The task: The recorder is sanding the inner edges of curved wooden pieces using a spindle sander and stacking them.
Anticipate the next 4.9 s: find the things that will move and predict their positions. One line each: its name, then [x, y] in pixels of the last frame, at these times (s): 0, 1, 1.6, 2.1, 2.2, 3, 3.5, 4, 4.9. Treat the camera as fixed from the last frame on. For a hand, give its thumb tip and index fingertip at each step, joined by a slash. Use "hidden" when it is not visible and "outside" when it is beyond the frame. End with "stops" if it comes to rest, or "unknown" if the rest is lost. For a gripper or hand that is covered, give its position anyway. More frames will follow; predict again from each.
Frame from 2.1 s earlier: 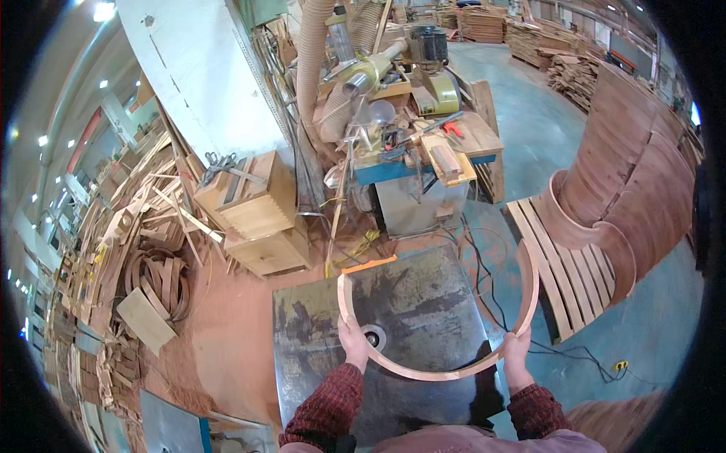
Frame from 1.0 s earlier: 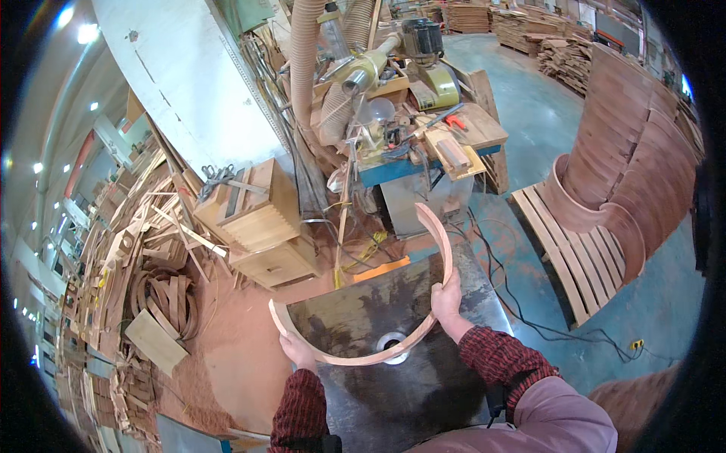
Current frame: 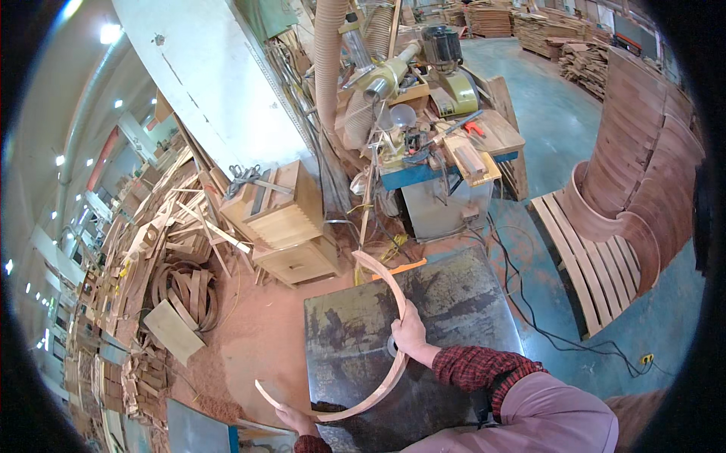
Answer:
curved semicircular wooden piece: [377, 396] [390, 410] [394, 424] [396, 442] [398, 445] outside outside [311, 418] [565, 344]
left hand: [280, 404]/[283, 399] [399, 410]/[387, 416] [397, 431]/[388, 436] [398, 449]/[389, 450] [404, 446]/[396, 447] outside outside [235, 437]/[236, 398] [483, 357]/[485, 336]
right hand: [398, 321]/[407, 302] [383, 312]/[386, 294] [380, 313]/[378, 293] [397, 339]/[397, 317] [401, 343]/[402, 320] [418, 370]/[419, 346] [414, 367]/[414, 348] [409, 417]/[432, 371] [583, 407]/[582, 400]

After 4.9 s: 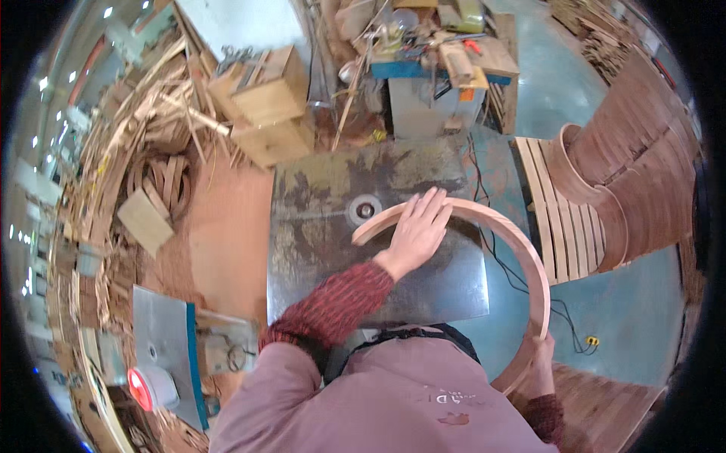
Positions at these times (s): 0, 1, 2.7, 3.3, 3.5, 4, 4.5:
curved semicircular wooden piece: [525, 249] [515, 222] [480, 219] [428, 209] [408, 207] [387, 210] [390, 208]
left hand: [442, 229]/[447, 205] [415, 186]/[411, 178] [362, 219]/[353, 206] [320, 244]/[310, 240] [308, 252]/[299, 251] [289, 269]/[280, 273] [288, 264]/[275, 266]
right hand: [533, 336]/[532, 328] [543, 305]/[530, 306] [526, 287]/[514, 289] [499, 263]/[496, 271] [489, 255]/[489, 258] [464, 241]/[466, 242] [473, 257]/[479, 244]

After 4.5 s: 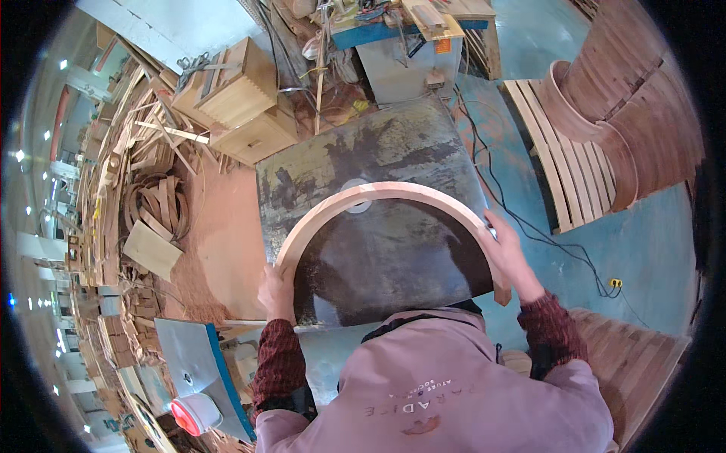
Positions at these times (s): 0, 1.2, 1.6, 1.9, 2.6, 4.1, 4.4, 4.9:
curved semicircular wooden piece: [382, 189] [350, 199] [345, 200] [338, 203] [284, 227] [230, 174] [300, 122] [538, 153]
left hand: [290, 268]/[278, 273] [283, 278]/[273, 287] [281, 283]/[272, 293] [280, 287]/[271, 299] [264, 313]/[259, 324] [263, 252]/[276, 250] [345, 210]/[343, 219] [421, 212]/[413, 196]
right hand: [482, 229]/[486, 212] [471, 226]/[469, 213] [464, 220]/[463, 207] [459, 217]/[457, 203] [400, 204]/[396, 190] [288, 219]/[288, 217] [353, 214]/[346, 211] [562, 255]/[556, 238]

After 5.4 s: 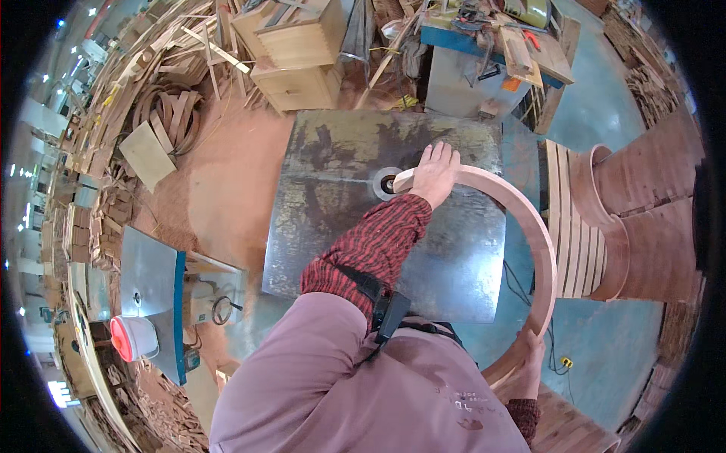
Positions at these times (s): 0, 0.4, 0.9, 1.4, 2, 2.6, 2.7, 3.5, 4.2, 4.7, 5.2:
curved semicircular wooden piece: [539, 238] [540, 235] [531, 238] [515, 232] [494, 224] [462, 207] [457, 204] [394, 184] [415, 192] [388, 184] [341, 175]
left hand: [453, 172]/[453, 153] [448, 167]/[449, 161] [431, 175]/[428, 166] [404, 186]/[401, 173] [365, 192]/[362, 185] [330, 206]/[322, 203] [325, 209]/[317, 205] [274, 226]/[266, 225] [305, 200]/[293, 201] [282, 217]/[269, 220] [255, 230]/[245, 238]
right hand: [531, 333]/[527, 327] [543, 334]/[526, 332] [538, 330]/[522, 328] [533, 326]/[517, 322] [522, 314]/[513, 310] [512, 290]/[507, 290] [510, 286]/[505, 286] [472, 245]/[474, 242] [485, 305]/[491, 292] [480, 278]/[484, 264] [454, 241]/[459, 228]

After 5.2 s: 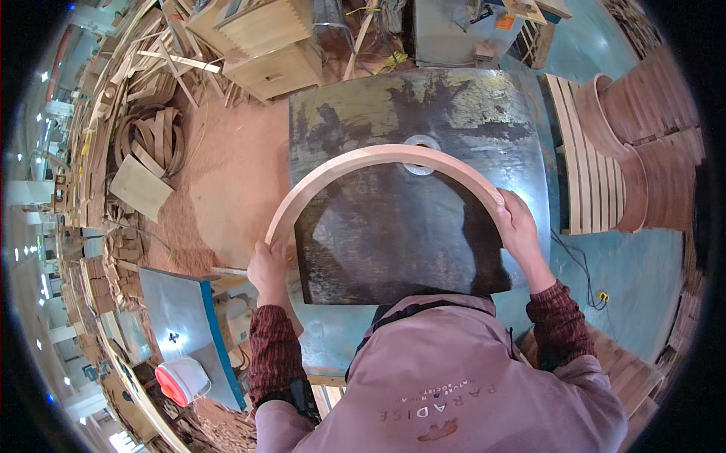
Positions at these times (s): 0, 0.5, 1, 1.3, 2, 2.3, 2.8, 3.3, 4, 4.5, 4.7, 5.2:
curved semicircular wooden piece: [361, 157] [283, 173] [244, 151] [228, 181] [419, 228] [562, 306] [634, 319] [640, 391] hidden hidden hidden hidden
left hand: [278, 242]/[269, 253] [251, 257]/[246, 270] [229, 240]/[227, 252] [214, 286]/[212, 292] [246, 213]/[238, 193] [445, 194]/[438, 142] [628, 332]/[629, 307] [622, 382]/[630, 372] unknown
right hand: [502, 207]/[501, 190] [442, 165]/[441, 148] [369, 109]/[374, 101] [343, 125]/[347, 138] [504, 231]/[481, 241] [620, 326]/[591, 334] [635, 334]/[618, 336] unknown

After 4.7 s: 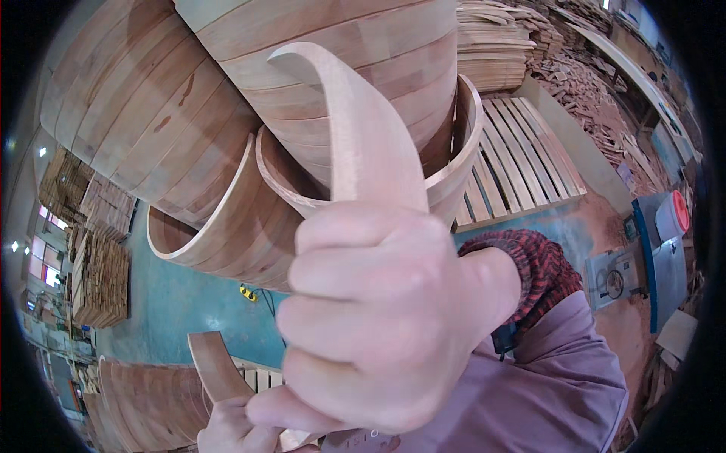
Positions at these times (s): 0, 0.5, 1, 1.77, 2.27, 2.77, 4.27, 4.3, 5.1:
curved semicircular wooden piece: [335, 402] [417, 341] [402, 200] [392, 220] [384, 223] [393, 220] [399, 212] [400, 211] [424, 163]
left hand: [318, 448]/[285, 424] [351, 388]/[333, 374] [346, 215]/[339, 201] [249, 190]/[259, 179] [253, 198]/[265, 182] [254, 194]/[266, 178] [271, 198]/[266, 184] [272, 198]/[266, 185] [328, 330]/[324, 331]
right hand: [250, 399]/[345, 348] [483, 326]/[495, 271] [453, 150]/[453, 158] [502, 102]/[489, 90] [499, 91]/[480, 82] [502, 89]/[480, 82] [493, 69]/[474, 68] [492, 68]/[473, 66] [467, 293]/[468, 299]

